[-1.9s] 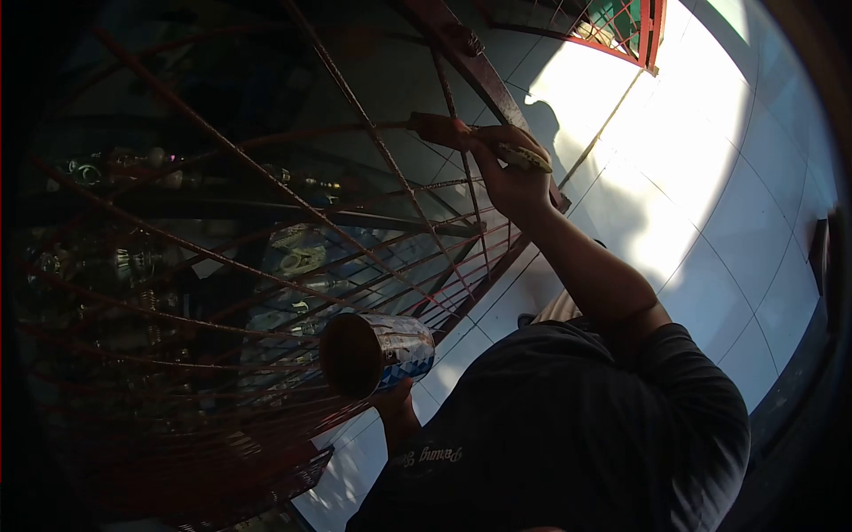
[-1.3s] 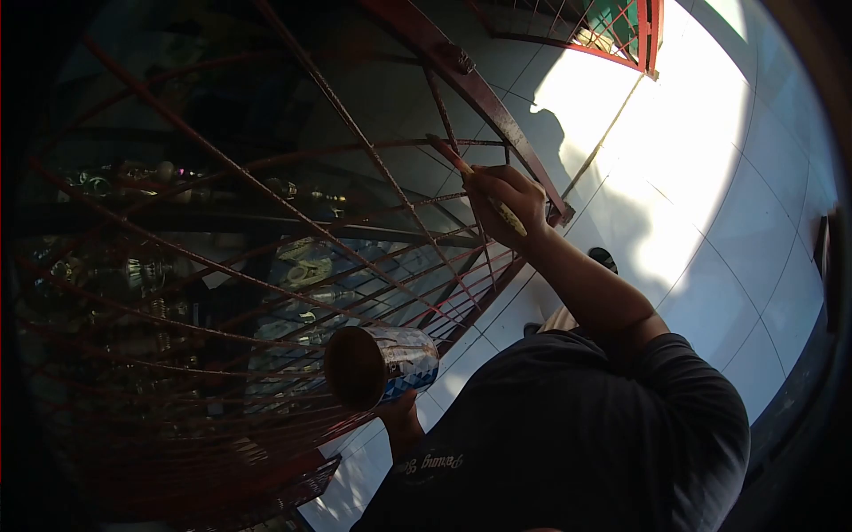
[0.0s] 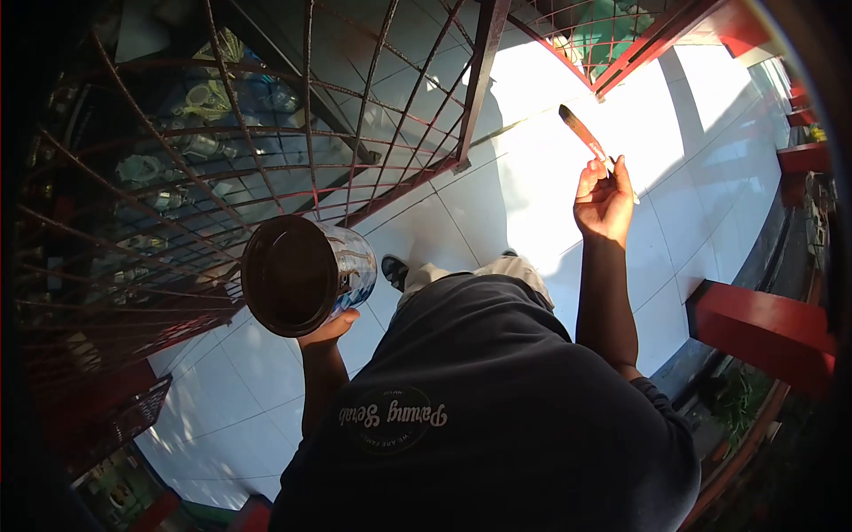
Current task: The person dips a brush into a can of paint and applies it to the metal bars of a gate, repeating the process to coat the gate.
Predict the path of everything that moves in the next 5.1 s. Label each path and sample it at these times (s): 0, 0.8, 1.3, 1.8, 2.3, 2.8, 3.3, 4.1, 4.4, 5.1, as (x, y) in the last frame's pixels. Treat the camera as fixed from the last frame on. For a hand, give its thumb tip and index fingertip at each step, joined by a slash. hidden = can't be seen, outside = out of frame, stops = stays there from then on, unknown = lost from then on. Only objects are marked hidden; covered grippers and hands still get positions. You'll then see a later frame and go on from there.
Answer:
open paint can: (306, 274) (434, 341) (398, 272) (397, 196) (441, 133) (413, 140) (401, 163) (461, 141) (449, 161) (355, 162)
flat paintbrush: (598, 152) (606, 172) (593, 120) (453, 85) (448, 29) (393, 5) (376, 19) (564, 43) outside outside
left hand: (359, 311)/(311, 264) (493, 361)/(436, 331) (460, 324)/(366, 244) (443, 258)/(352, 162) (491, 188)/(381, 110) (462, 195)/(357, 124) (446, 225)/(341, 141) (517, 201)/(405, 122) (512, 206)/(426, 157) (421, 207)/(320, 162)
right hand: (620, 159)/(604, 159) (620, 174)/(609, 176) (639, 121)/(624, 109) (444, 81)/(422, 52) (424, 47)/(410, 39) (377, 12)/(357, 1) (345, 11)/(337, 6) (570, 23)/(550, 28) outside outside

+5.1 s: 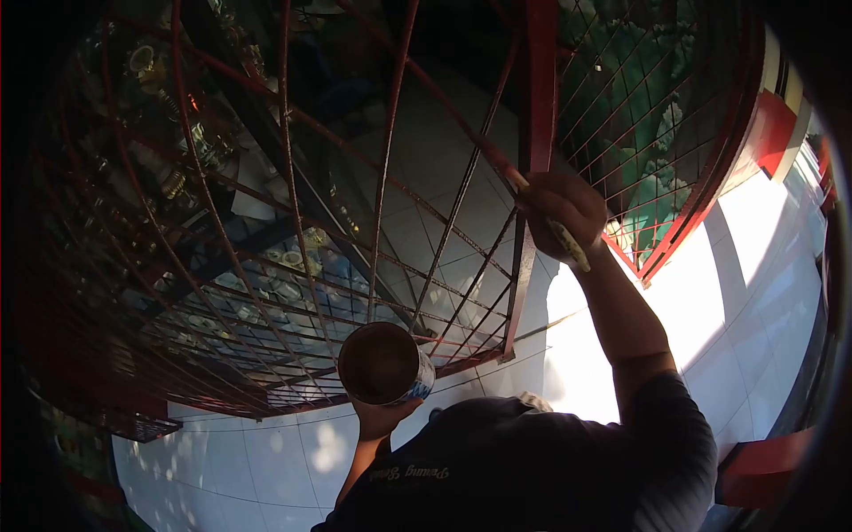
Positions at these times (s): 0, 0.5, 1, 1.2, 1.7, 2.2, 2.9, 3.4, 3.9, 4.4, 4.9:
flat paintbrush: (530, 196) (495, 244) (523, 203) (548, 196) (543, 193) (507, 233) (545, 188) (528, 202) (516, 247) (557, 205) (524, 217)
right hand: (521, 203)/(526, 196) (501, 249)/(499, 239) (516, 216)/(521, 207) (536, 199)/(549, 196) (533, 203)/(541, 195) (516, 221)/(515, 221) (549, 195)/(557, 192) (523, 207)/(531, 202) (511, 253)/(516, 249) (542, 206)/(554, 201) (524, 238)/(528, 229)

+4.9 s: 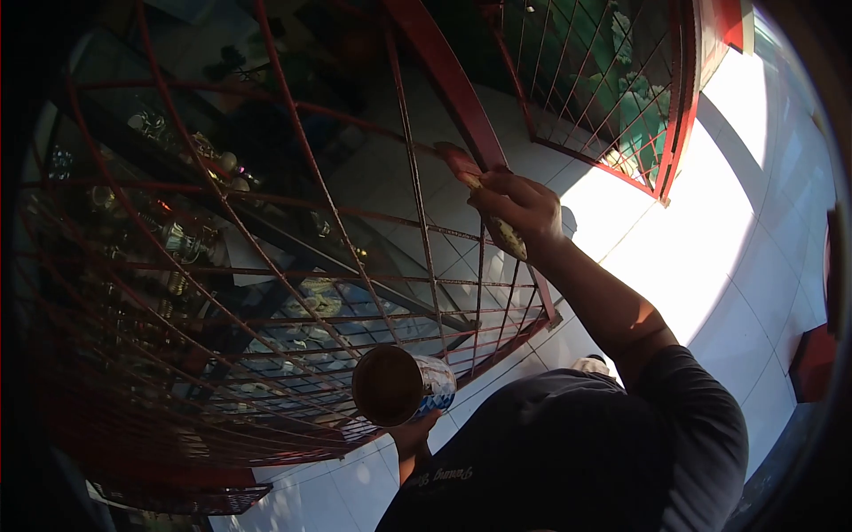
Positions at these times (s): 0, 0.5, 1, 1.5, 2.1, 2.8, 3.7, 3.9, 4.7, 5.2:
open paint can: (402, 386) (405, 384) (408, 382) (406, 385) (405, 382) (405, 383) (410, 382) (410, 381) (415, 381) (458, 386)
flat paintbrush: (479, 194) (499, 221) (500, 205) (510, 180) (495, 206) (500, 211) (484, 223) (474, 190) (515, 210) (597, 232)
left hand: (438, 412)/(388, 381) (439, 408)/(387, 374) (442, 407)/(384, 374) (438, 408)/(386, 374) (440, 407)/(391, 372) (437, 402)/(393, 369) (442, 402)/(402, 370) (441, 401)/(402, 370) (448, 398)/(413, 371) (490, 401)/(453, 380)
right hand: (489, 215)/(486, 206) (499, 231)/(496, 222) (499, 222)/(496, 210) (497, 188)/(502, 181) (496, 214)/(498, 210) (507, 226)/(499, 219) (488, 225)/(480, 219) (480, 211)/(476, 204) (504, 217)/(505, 209) (596, 238)/(601, 234)

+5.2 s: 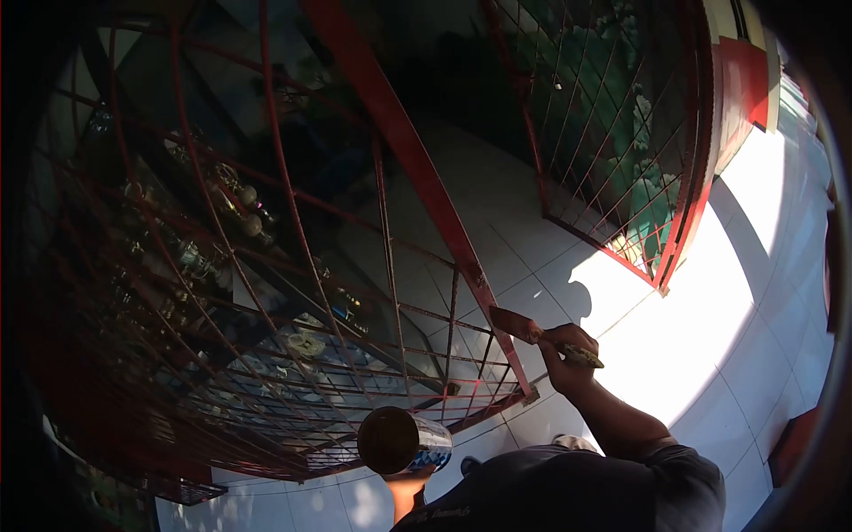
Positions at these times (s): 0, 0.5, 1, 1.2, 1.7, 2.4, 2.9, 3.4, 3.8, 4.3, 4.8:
open paint can: (403, 443) (418, 447) (417, 531) outside outside outside outside (390, 517) (374, 470) (330, 433) (319, 417)
flat paintbrush: (543, 338) (597, 372) (504, 460) outside outside outside (398, 522) (492, 438) (521, 325) (466, 313) (452, 325)
left hand: (428, 461)/(401, 436) (446, 478)/(415, 448) outside/(389, 513) outside/(381, 531) outside outside outside outside/(369, 501) (413, 490)/(364, 466) (355, 456)/(317, 429) (339, 437)/(305, 408)
right hand: (542, 342)/(546, 340) (612, 364)/(603, 367) (516, 447)/(509, 439) outside outside outside (375, 505)/(372, 506) (487, 434)/(485, 423) (529, 328)/(526, 320) (464, 315)/(466, 311) (450, 338)/(449, 325)

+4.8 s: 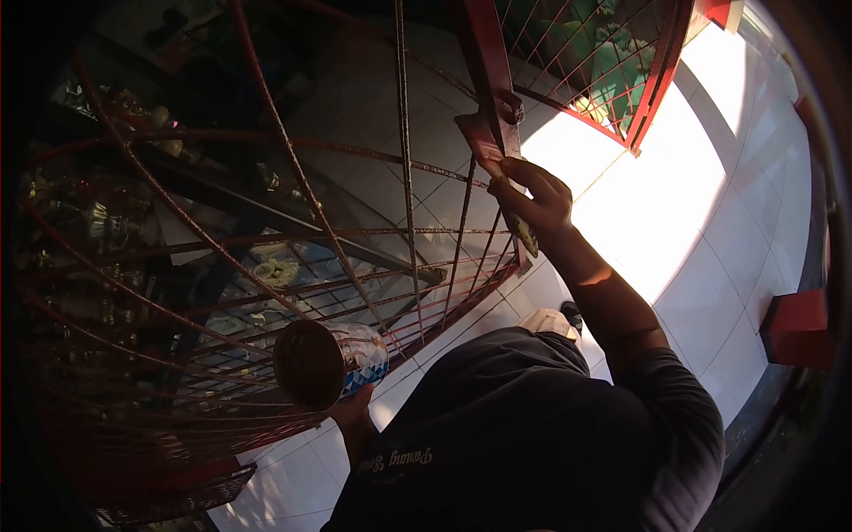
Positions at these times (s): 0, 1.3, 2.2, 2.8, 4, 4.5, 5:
open paint can: (330, 363) (358, 385) stops
flat paintbrush: (497, 176) (515, 193) (532, 184) (517, 197) (504, 193) (522, 200) (500, 226)
left hand: (366, 380)/(307, 358) (400, 407)/(363, 381) (400, 412)/(357, 387) (384, 414)/(348, 389) (395, 414)/(339, 393) (396, 410)/(333, 393) (397, 409)/(344, 389)
right hand: (495, 194)/(495, 175) (516, 201)/(516, 194) (529, 188)/(528, 184) (517, 206)/(514, 196) (499, 201)/(501, 195) (513, 203)/(514, 197) (500, 230)/(501, 225)

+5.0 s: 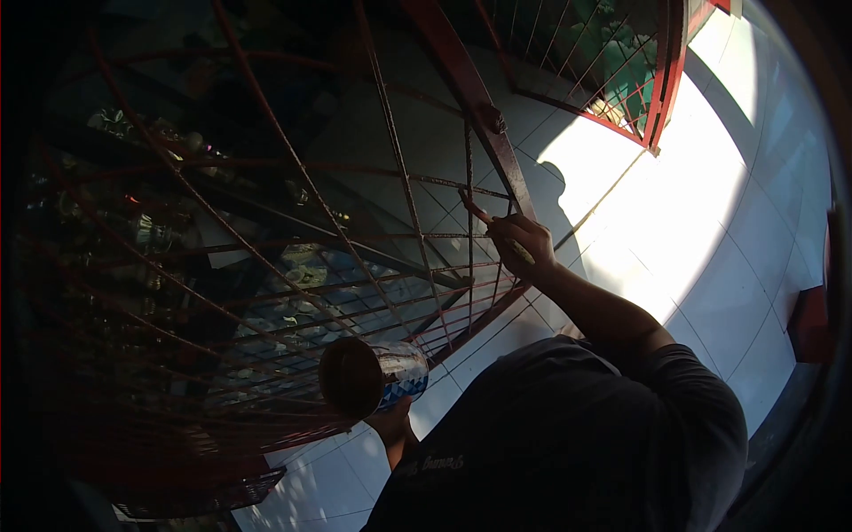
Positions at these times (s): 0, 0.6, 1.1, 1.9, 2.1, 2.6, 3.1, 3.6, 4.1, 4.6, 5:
open paint can: (373, 376) (378, 368) (389, 365) (503, 289) (521, 275) (532, 265) (526, 264) (529, 273) (520, 291) (484, 319) (419, 337)
flat paintbrush: (494, 226) (492, 208) (540, 205) (611, 127) (576, 138) (509, 201) (506, 208) (493, 180) (531, 156) (556, 176) (529, 106)
left hand: (405, 396)/(361, 379) (412, 390)/(363, 369) (436, 385)/(374, 357) (554, 316)/(473, 284) (571, 302)/(473, 277) (579, 291)/(481, 270) (573, 291)/(475, 271) (575, 302)/(476, 281) (568, 318)/(470, 299) (537, 342)/(457, 317) (468, 363)/(404, 332)
right hand: (495, 230)/(494, 225) (483, 211)/(485, 206) (540, 206)/(536, 205) (616, 118)/(607, 107) (585, 112)/(563, 93) (498, 220)/(483, 216) (495, 216)/(483, 216) (475, 172)/(461, 168) (506, 126)/(487, 126) (561, 144)/(552, 154) (553, 91)/(544, 94)

